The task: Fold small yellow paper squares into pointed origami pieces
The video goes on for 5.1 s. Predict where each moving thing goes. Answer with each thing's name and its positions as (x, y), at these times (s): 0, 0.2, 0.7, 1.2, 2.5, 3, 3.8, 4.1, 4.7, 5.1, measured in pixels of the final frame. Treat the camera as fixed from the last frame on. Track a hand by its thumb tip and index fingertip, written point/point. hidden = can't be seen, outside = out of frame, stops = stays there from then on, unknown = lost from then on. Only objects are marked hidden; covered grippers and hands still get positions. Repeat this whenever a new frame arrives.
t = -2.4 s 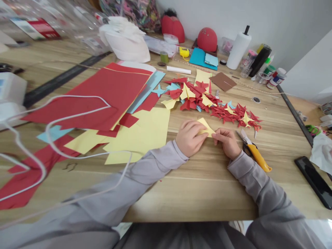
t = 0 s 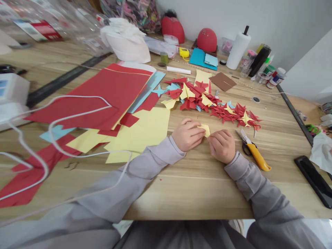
left hand: (203, 137)/(206, 136) (202, 136)/(206, 134) (201, 134)/(205, 133) (202, 133)/(205, 134) (201, 127)/(198, 129) (205, 130)/(205, 130) (210, 134)/(208, 136) (210, 132)/(207, 137) (206, 127)/(205, 136) (210, 134)/(205, 137)
right hand: (210, 140)/(208, 143) (210, 140)/(208, 143) (211, 140)/(209, 144) (211, 141)/(209, 144) (208, 141)/(209, 132) (207, 142)/(208, 138) (211, 132)/(214, 133) stops

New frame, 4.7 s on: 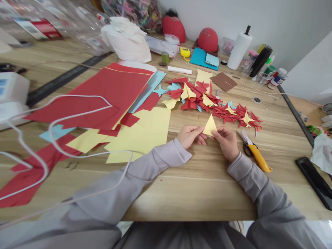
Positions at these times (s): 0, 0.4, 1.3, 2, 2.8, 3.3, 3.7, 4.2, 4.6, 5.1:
left hand: (207, 127)/(206, 137) (211, 135)/(206, 138) (212, 135)/(206, 144) (209, 132)/(206, 139) (208, 130)/(205, 138) (208, 130)/(204, 138) (212, 136)/(206, 140) (213, 136)/(205, 140) (213, 135)/(200, 138) (207, 129)/(204, 132)
right hand: (212, 132)/(213, 132) (212, 132)/(213, 132) (210, 135)/(211, 134) (209, 133)/(211, 139) (211, 132)/(214, 137) (215, 129)/(212, 136) (208, 137)/(210, 139) (210, 136)/(214, 140) (211, 135)/(216, 140) (214, 131)/(219, 137)

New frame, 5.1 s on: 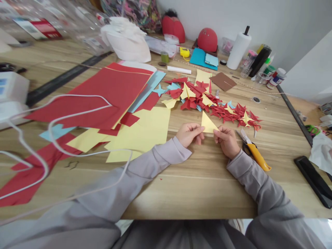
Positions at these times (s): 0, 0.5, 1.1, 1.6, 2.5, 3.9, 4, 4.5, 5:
small yellow folded paper: (208, 124) (208, 130) (206, 133) stops
left hand: (206, 128)/(203, 132) (203, 135)/(206, 135) (205, 138)/(203, 140) (205, 140)/(204, 140) (200, 136)/(203, 136) (202, 138)/(207, 135) (201, 138)/(206, 135) (198, 136)/(204, 132) (202, 139)/(205, 138)
right hand: (214, 131)/(218, 136) (211, 132)/(213, 133) (208, 139)/(206, 140) (209, 141)/(205, 140) (216, 137)/(214, 139) (211, 140)/(208, 141) (211, 140)/(208, 141) (213, 139)/(209, 139) (208, 141)/(205, 140)

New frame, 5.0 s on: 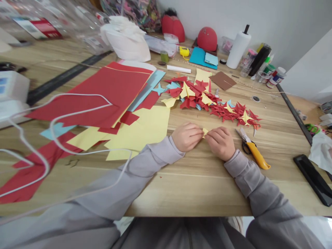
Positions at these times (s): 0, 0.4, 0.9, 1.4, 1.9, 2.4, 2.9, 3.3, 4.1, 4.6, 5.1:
small yellow folded paper: (205, 131) (206, 131) (207, 131) (209, 129) (208, 131) (209, 130) (212, 130) (211, 129) (215, 125) (213, 124) (210, 127)
left hand: (201, 138)/(205, 137) (204, 141)/(203, 141) (204, 141)/(205, 140) (203, 134)/(204, 136) (203, 133)/(205, 137) (202, 129)/(203, 135) (206, 133)/(208, 137) (211, 135)/(208, 137) (217, 130)/(214, 136) (214, 128)/(212, 134) (216, 133)/(213, 137)
right hand: (208, 140)/(204, 138) (208, 140)/(205, 140) (208, 140)/(206, 141) (212, 138)/(207, 137) (208, 138)/(204, 132) (209, 134)/(218, 119) (213, 129)/(214, 135) (211, 130)/(214, 135) (215, 125)/(215, 131) (214, 126)/(215, 130) (213, 128)/(213, 134)

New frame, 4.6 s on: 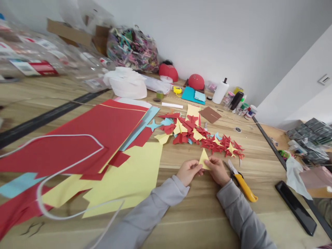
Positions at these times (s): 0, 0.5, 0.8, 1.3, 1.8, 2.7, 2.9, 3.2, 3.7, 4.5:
left hand: (205, 164)/(203, 169) (207, 169)/(204, 172) (204, 164)/(202, 166) (205, 166)/(204, 169) (206, 166)/(203, 167) (207, 166)/(206, 172) (207, 166)/(205, 171) (205, 166)/(202, 161) (203, 162)/(197, 164) (197, 155)/(194, 163)

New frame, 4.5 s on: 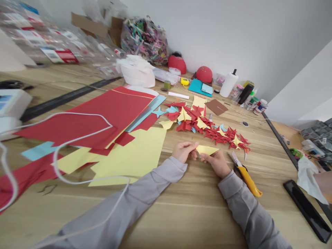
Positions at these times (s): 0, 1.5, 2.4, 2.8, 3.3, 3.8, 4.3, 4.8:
small yellow folded paper: (206, 150) (207, 149) (202, 151) (202, 153) (202, 155) (202, 149) (204, 146) (205, 147)
left hand: (200, 142)/(197, 150) (205, 150)/(199, 153) (205, 152)/(202, 148) (204, 150)/(202, 150) (206, 152)/(203, 152) (205, 152)/(201, 148) (205, 150)/(202, 145) (201, 142)/(199, 149)
right hand: (201, 155)/(200, 154) (202, 154)/(200, 154) (202, 153)/(201, 159) (200, 156)/(200, 159) (212, 146)/(206, 158) (199, 155)/(199, 157) (202, 152)/(203, 155) (202, 152)/(201, 153)

